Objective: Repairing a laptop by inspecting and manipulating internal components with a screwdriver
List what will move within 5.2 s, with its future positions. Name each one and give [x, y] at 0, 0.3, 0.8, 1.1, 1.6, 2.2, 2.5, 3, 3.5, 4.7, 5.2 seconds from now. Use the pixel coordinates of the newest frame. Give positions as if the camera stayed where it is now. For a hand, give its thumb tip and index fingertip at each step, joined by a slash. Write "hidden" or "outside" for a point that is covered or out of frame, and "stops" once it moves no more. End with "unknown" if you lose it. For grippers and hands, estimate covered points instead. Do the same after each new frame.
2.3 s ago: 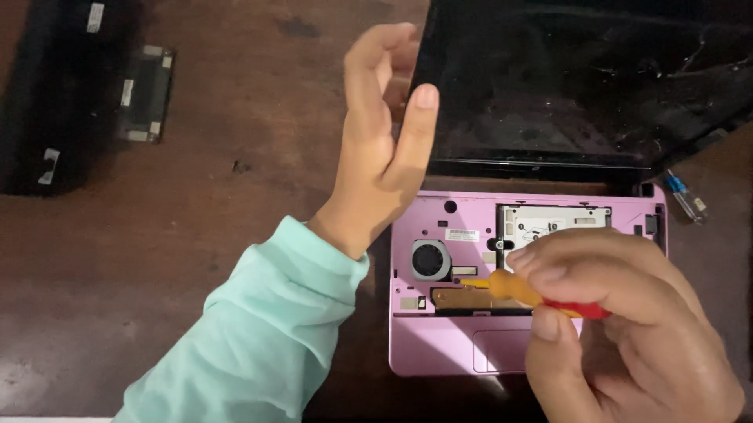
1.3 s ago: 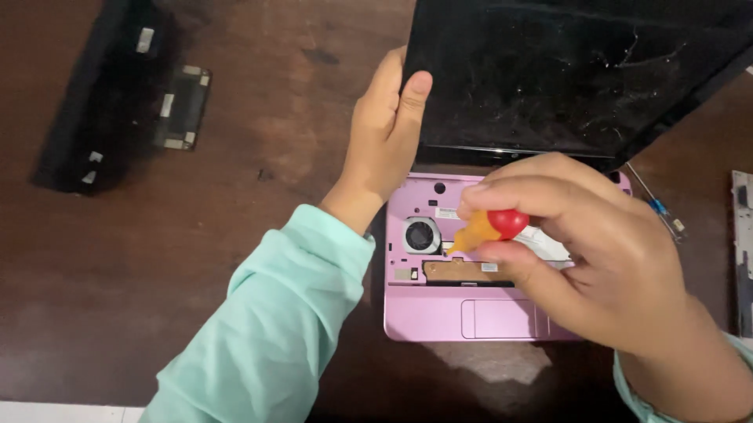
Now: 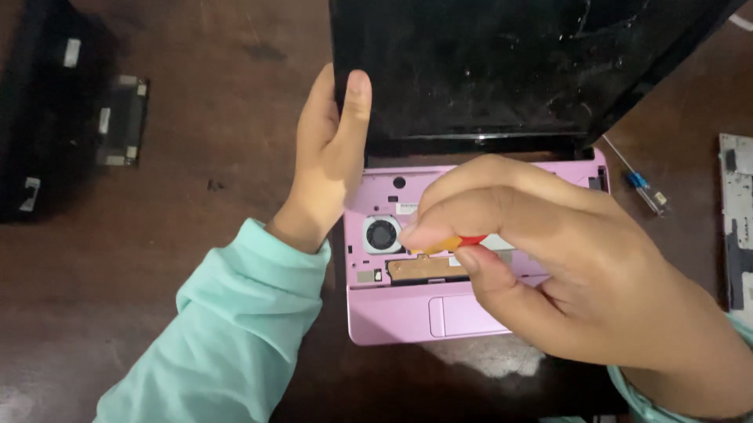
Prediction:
yellow screwdriver with red cap: [449, 243] [450, 261] [447, 239] [440, 238] [439, 236] [435, 260] [446, 250] [442, 225] [428, 251] [425, 253] [448, 239]
right hand: [462, 241]/[412, 238] [447, 293]/[421, 275] [459, 266]/[490, 217] [450, 257]/[426, 236] [445, 235]/[409, 204] [429, 274]/[402, 253] [430, 250]/[424, 240] [444, 222]/[445, 208] [439, 268]/[421, 251] [436, 240]/[409, 247] [424, 234]/[417, 234]

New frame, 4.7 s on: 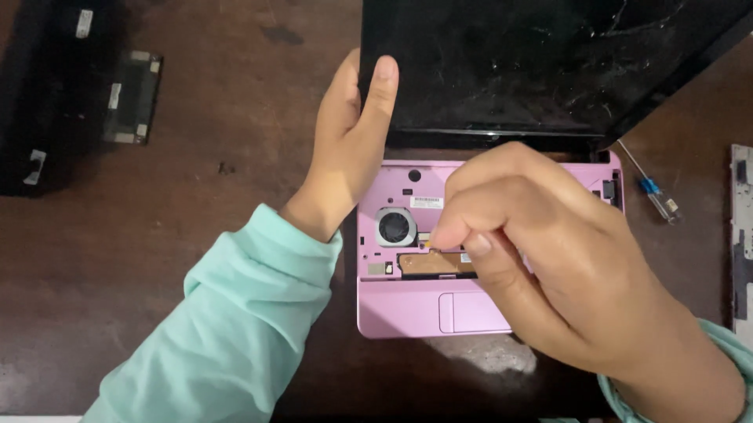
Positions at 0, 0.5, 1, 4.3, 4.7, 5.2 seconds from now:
yellow screwdriver with red cap: [459, 242] [480, 230] [475, 221] [712, 170] [657, 233] [631, 238]
left hand: [386, 64]/[399, 63] [388, 61]/[401, 55] [386, 67]/[398, 64] [239, 183]/[245, 163] [391, 118]/[373, 48] [389, 119]/[381, 70]
right hand: [474, 229]/[441, 236] [455, 224]/[449, 223] [453, 232]/[505, 205] outside [698, 244]/[732, 199] [653, 257]/[682, 214]

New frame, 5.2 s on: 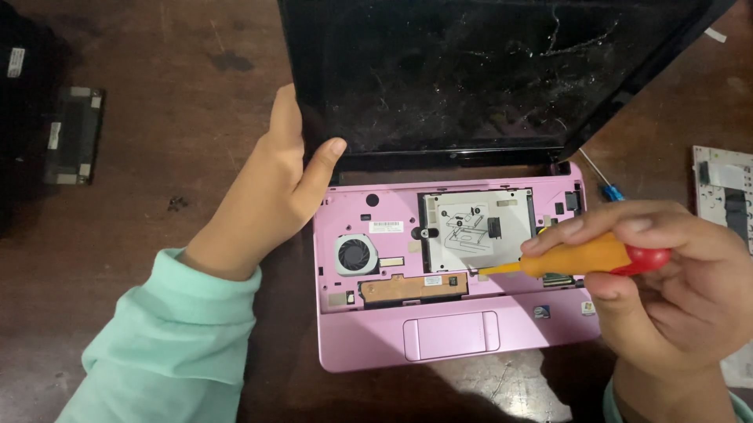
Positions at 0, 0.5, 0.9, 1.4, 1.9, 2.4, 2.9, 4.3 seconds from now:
yellow screwdriver with red cap: [579, 258] [562, 285] [561, 258] [548, 268] [545, 268] [555, 273] stops
left hand: [336, 142]/[326, 91] [333, 143]/[327, 85] [334, 141]/[328, 83] [332, 140]/[325, 80] [332, 139]/[319, 71] [330, 139]/[323, 78] stops
right hand: [600, 278]/[625, 234] [550, 318]/[605, 270] [583, 271]/[594, 245] [562, 271]/[586, 233] [575, 273]/[594, 243] [622, 279]/[618, 273] [575, 289]/[596, 270] [570, 287]/[593, 271]

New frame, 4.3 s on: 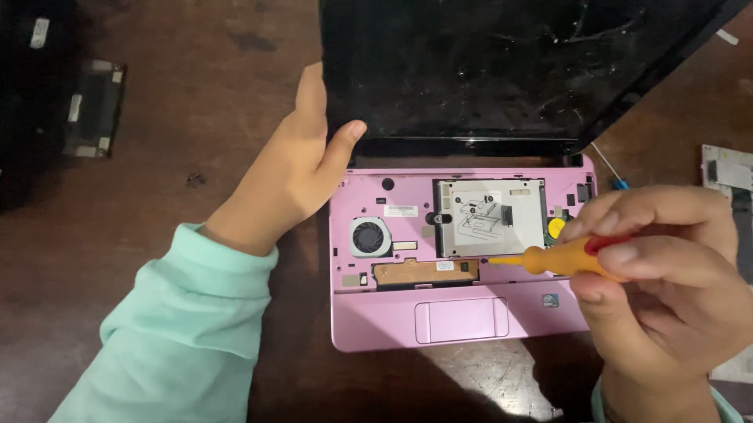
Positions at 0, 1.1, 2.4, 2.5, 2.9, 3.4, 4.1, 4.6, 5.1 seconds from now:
yellow screwdriver with red cap: [567, 257] [575, 260] [575, 254] [572, 256] [566, 247] [570, 261] [570, 256] [579, 247] [577, 254]
left hand: [355, 122]/[348, 64] [354, 125]/[339, 65] [355, 125]/[337, 66] [354, 124]/[343, 67] [356, 125]/[337, 62] [354, 125]/[345, 67] [357, 123]/[342, 59] [356, 127]/[335, 75] [358, 127]/[338, 73]
right hand: [587, 272]/[610, 257] [594, 278]/[631, 272] [593, 277]/[631, 262] [593, 272]/[629, 251] [600, 260]/[632, 229] [622, 280]/[642, 263] [589, 265]/[618, 247] [615, 262]/[639, 232] [613, 284]/[623, 263]

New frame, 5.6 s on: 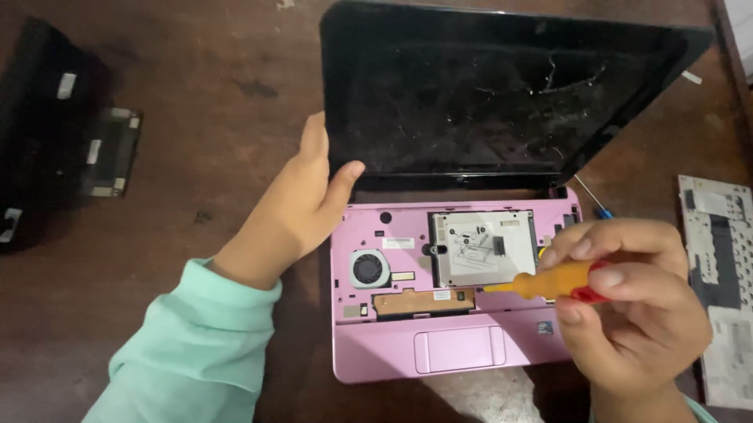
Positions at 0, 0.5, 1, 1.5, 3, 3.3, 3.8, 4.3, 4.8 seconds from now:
right hand: [567, 295]/[597, 275] [595, 290]/[605, 264] [581, 297]/[610, 278] [582, 285]/[608, 258] [587, 291]/[605, 267] [604, 283]/[617, 257] [613, 313]/[611, 284] [570, 289]/[598, 284] [579, 290]/[599, 268]

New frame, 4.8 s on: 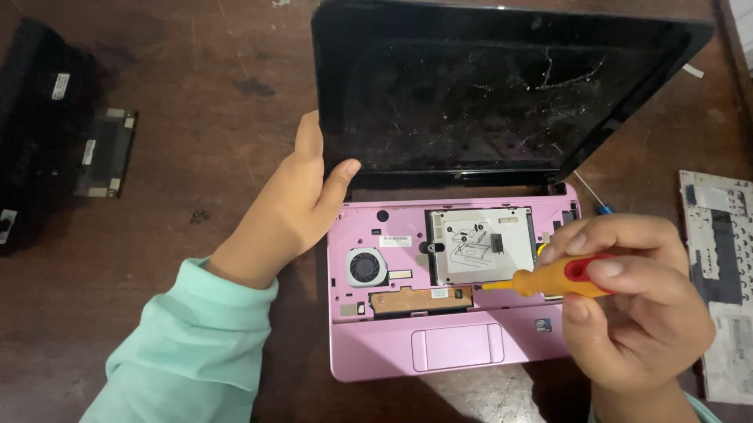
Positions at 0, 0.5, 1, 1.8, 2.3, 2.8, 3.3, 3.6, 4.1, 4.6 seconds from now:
right hand: [577, 290]/[597, 268] [591, 287]/[604, 268] [570, 315]/[607, 287] [570, 289]/[600, 271] [591, 283]/[611, 266] [612, 291]/[617, 279] [562, 287]/[608, 294] [569, 285]/[603, 281] [588, 289]/[610, 273] [597, 298]/[610, 285]

